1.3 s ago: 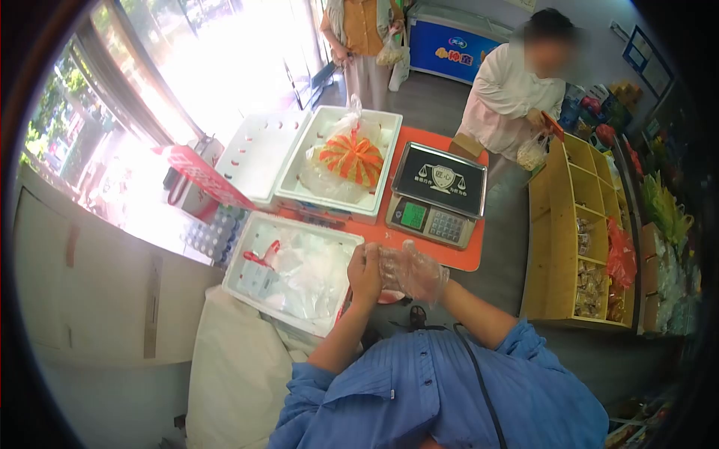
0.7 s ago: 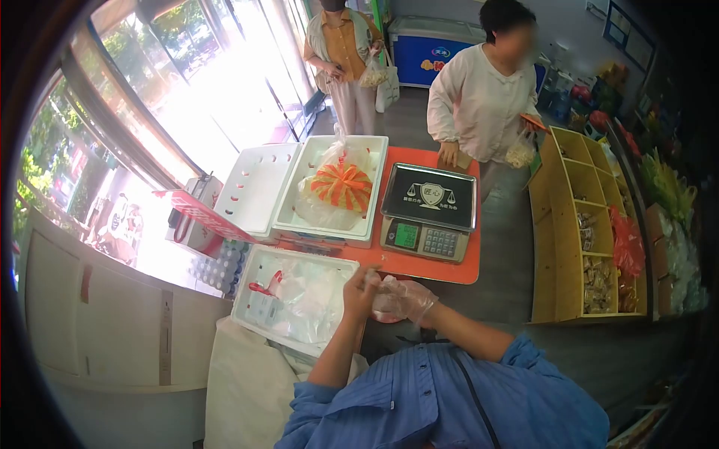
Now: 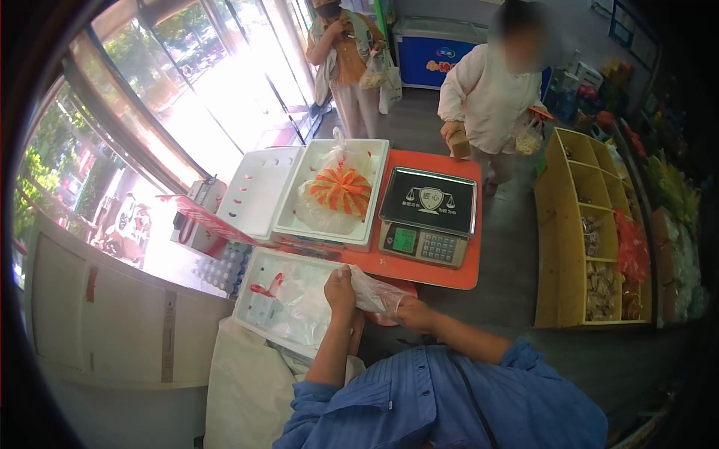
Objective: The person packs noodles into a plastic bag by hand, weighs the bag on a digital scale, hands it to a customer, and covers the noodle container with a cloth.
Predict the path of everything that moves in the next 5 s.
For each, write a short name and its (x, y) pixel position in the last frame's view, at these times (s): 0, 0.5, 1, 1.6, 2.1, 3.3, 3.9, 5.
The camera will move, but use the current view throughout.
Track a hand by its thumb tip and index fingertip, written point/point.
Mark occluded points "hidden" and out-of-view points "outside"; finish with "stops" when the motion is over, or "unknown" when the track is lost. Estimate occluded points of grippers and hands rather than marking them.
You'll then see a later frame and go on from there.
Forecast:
clear plastic glove: (376, 295) (378, 290) (400, 285) (390, 119) (376, 275) (369, 282) (337, 282) (331, 281)
cream cloth: (247, 387) (247, 387) (247, 387) (247, 387) (247, 387) (247, 387) (256, 406) (253, 426)
left hand: (343, 265)/(352, 273) (333, 270)/(346, 274) (338, 317)/(342, 318) (329, 355)/(333, 354) (340, 332)/(343, 330) (346, 361)/(346, 359) (305, 434)/(309, 439) (306, 433)/(309, 428)
right hand: (387, 314)/(374, 296) (401, 284)/(394, 279) (433, 274)/(425, 276) (394, 126)/(391, 130) (383, 269)/(374, 269) (385, 267)/(375, 268) (335, 272)/(331, 273) (340, 280)/(339, 277)

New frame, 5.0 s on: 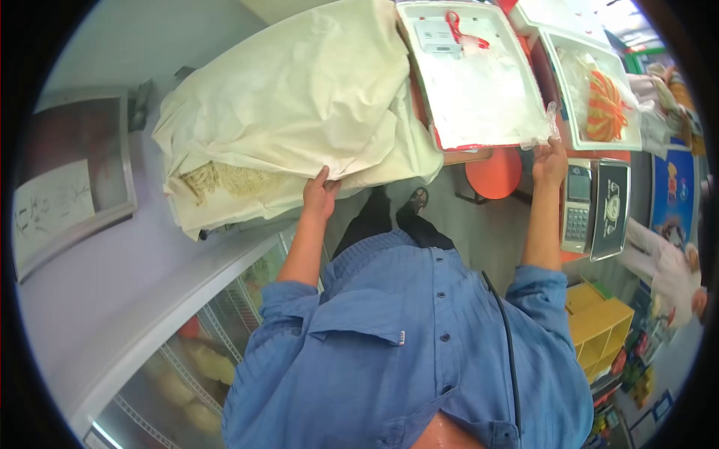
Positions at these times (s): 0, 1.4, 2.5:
cream cloth: (290, 107) (248, 106) (189, 132)
left hand: (321, 169)/(327, 166) (374, 184)/(386, 191) (191, 229)/(192, 220)
right hand: (552, 140)/(552, 136) (398, 162)/(395, 139) (395, 155)/(393, 145)

